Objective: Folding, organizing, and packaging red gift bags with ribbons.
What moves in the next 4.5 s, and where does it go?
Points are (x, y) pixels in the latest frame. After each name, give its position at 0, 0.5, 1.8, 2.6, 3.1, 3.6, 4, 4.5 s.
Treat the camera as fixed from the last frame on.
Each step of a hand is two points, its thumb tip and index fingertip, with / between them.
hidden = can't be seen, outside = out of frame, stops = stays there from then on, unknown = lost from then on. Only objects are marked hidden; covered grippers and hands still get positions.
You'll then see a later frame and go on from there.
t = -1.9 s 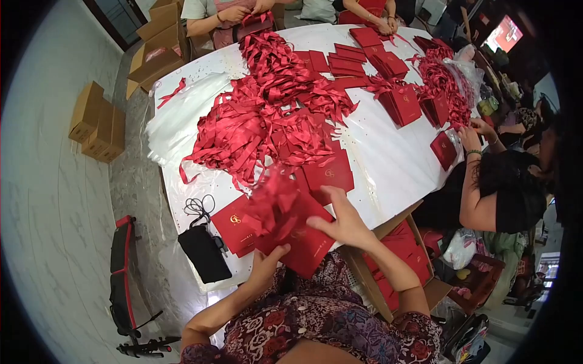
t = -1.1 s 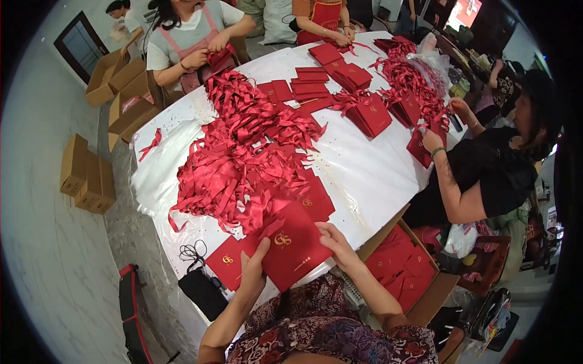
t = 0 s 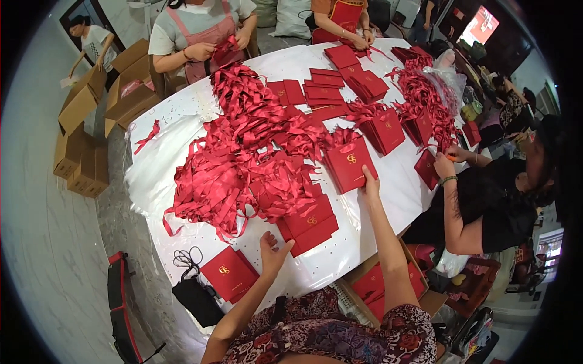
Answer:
thick stack of red gift bags with ribbons: (307, 220) (308, 220) (292, 206) (286, 195) (296, 259) (309, 273) stops
left hand: (293, 242)/(268, 231) (301, 233)/(265, 217) (280, 221)/(261, 214) (278, 212)/(272, 201) (272, 272)/(257, 258) (306, 273)/(284, 236) (301, 262)/(291, 244) (287, 263)/(286, 259)
right hand: (366, 164)/(365, 163) (357, 163)/(358, 166) (307, 224)/(318, 202) (296, 206)/(306, 190) (319, 271)/(323, 251) (319, 280)/(321, 258) stops

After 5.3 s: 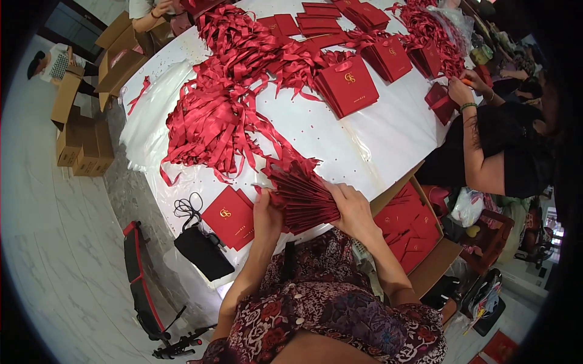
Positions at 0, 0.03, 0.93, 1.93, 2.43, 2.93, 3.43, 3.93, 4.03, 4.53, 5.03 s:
thick stack of red gift bags with ribbons: (304, 199) (305, 199) (306, 200) (310, 197) (313, 198) (312, 201) (312, 203) (316, 202) (316, 202) (315, 202) (311, 200)
left hand: (267, 190)/(273, 189) (270, 191)/(275, 190) (273, 198)/(280, 188) (306, 230)/(291, 171) (309, 225)/(297, 172) (306, 226)/(286, 202) (301, 233)/(294, 222) (307, 246)/(317, 227) (307, 249)/(320, 228) (300, 240)/(307, 218) (297, 227)/(295, 211)
right hand: (330, 216)/(328, 184) (330, 216)/(328, 184) (330, 218)/(329, 185) (326, 215)/(331, 180) (327, 219)/(329, 178) (319, 226)/(326, 180) (320, 219)/(327, 180) (318, 209)/(328, 176) (319, 208)/(328, 175) (320, 208)/(329, 175) (317, 218)/(329, 178)

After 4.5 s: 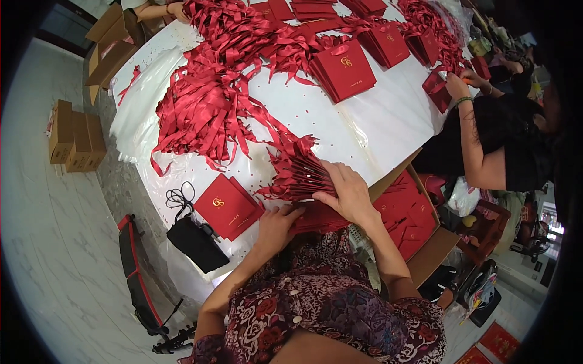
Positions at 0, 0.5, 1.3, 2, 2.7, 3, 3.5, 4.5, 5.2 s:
left hand: (296, 228)/(302, 206) (293, 215)/(290, 199) (304, 207)/(280, 180) (298, 216)/(291, 164) (301, 225)/(282, 165) (292, 225)/(276, 156) (297, 208)/(287, 156) (277, 170)/(284, 164) (291, 208)/(286, 162)
right hand: (316, 195)/(325, 161) (313, 206)/(325, 164) (313, 204)/(318, 170) (323, 217)/(335, 179) (309, 216)/(330, 177) (310, 214)/(327, 179) (306, 207)/(328, 176) (307, 210)/(324, 187) (305, 205)/(324, 179)

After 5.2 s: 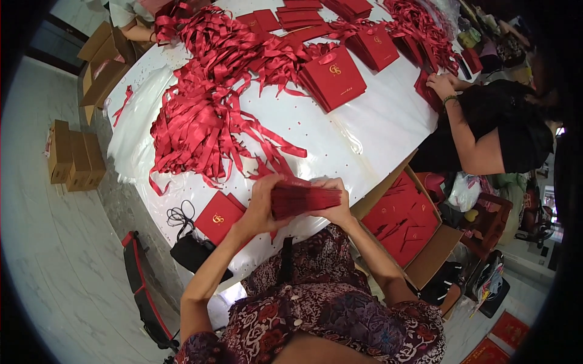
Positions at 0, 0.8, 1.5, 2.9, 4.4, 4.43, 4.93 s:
thick stack of red gift bags with ribbons: (304, 199) (301, 195) (299, 194) (301, 195) (281, 136) (281, 136) (326, 129)
left hand: (290, 220)/(283, 176) (292, 216)/(277, 177) (292, 215)/(276, 177) (294, 214)/(279, 177) (268, 138)/(267, 131) (268, 138)/(266, 130) (278, 132)/(290, 124)
right hand: (304, 216)/(322, 189) (323, 215)/(342, 191) (328, 211)/(336, 198) (330, 183)/(323, 173) (305, 160)/(306, 140) (304, 163)/(308, 137) (343, 130)/(346, 118)

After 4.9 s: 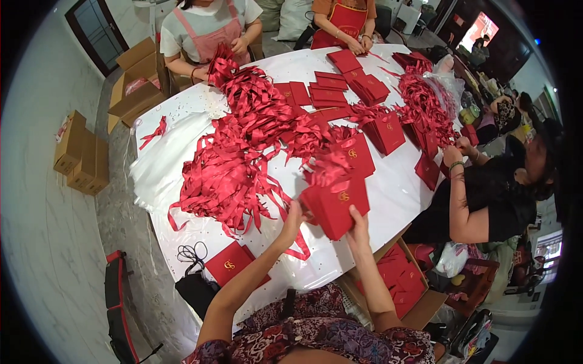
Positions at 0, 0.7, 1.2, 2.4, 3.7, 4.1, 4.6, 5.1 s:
thick stack of red gift bags with ribbons: (337, 204) (302, 188) (315, 189) (325, 200) (309, 190) (312, 184) stops
flat red gift bag with gold logo: (232, 266) (232, 266) (232, 266) (232, 266) (232, 266) (232, 266) (240, 268) (245, 273)
red satin ribbon: hidden hidden hidden hidden hidden hidden (288, 252) (288, 237)
left hand: (298, 201)/(308, 195) (289, 224)/(284, 208) (306, 199)/(288, 186) (262, 239)/(256, 222) (304, 199)/(298, 176) (288, 205)/(287, 187) (229, 255)/(220, 243) (254, 262)/(242, 252)
right hand: (352, 206)/(354, 195) (313, 190)/(326, 184) (325, 193)/(336, 191) (351, 203)/(352, 202) (306, 176)/(304, 165) (315, 167)/(314, 155) (295, 212)/(298, 207) (284, 250)/(287, 248)

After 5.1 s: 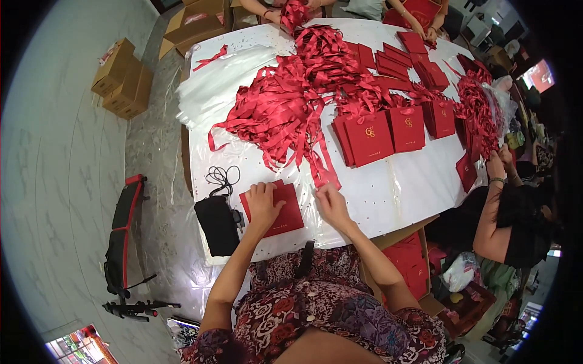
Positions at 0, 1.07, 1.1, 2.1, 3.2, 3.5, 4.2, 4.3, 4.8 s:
flat red gift bag with gold logo: (271, 208) (316, 211) (316, 211) (315, 215) (306, 223) (301, 211) stops
red satin ribbon: (326, 182) (334, 217) (333, 217) (325, 226) (328, 214) (319, 211) (320, 201) (319, 206) hidden
left hand: (282, 202)/(274, 187) (315, 220)/(316, 209) (316, 220)/(317, 209) (314, 215)/(317, 213) (315, 213)/(311, 210) (310, 197)/(307, 193) (307, 212)/(306, 211) (310, 210)/(307, 207) (298, 194)/(297, 180)
right hand: (317, 195)/(320, 194) (326, 217)/(329, 215) (326, 217)/(329, 215) (328, 214)/(327, 211) (340, 192)/(333, 189) (325, 225)/(328, 227) (331, 203)/(338, 188) (319, 212)/(322, 195) (317, 204)/(318, 201)

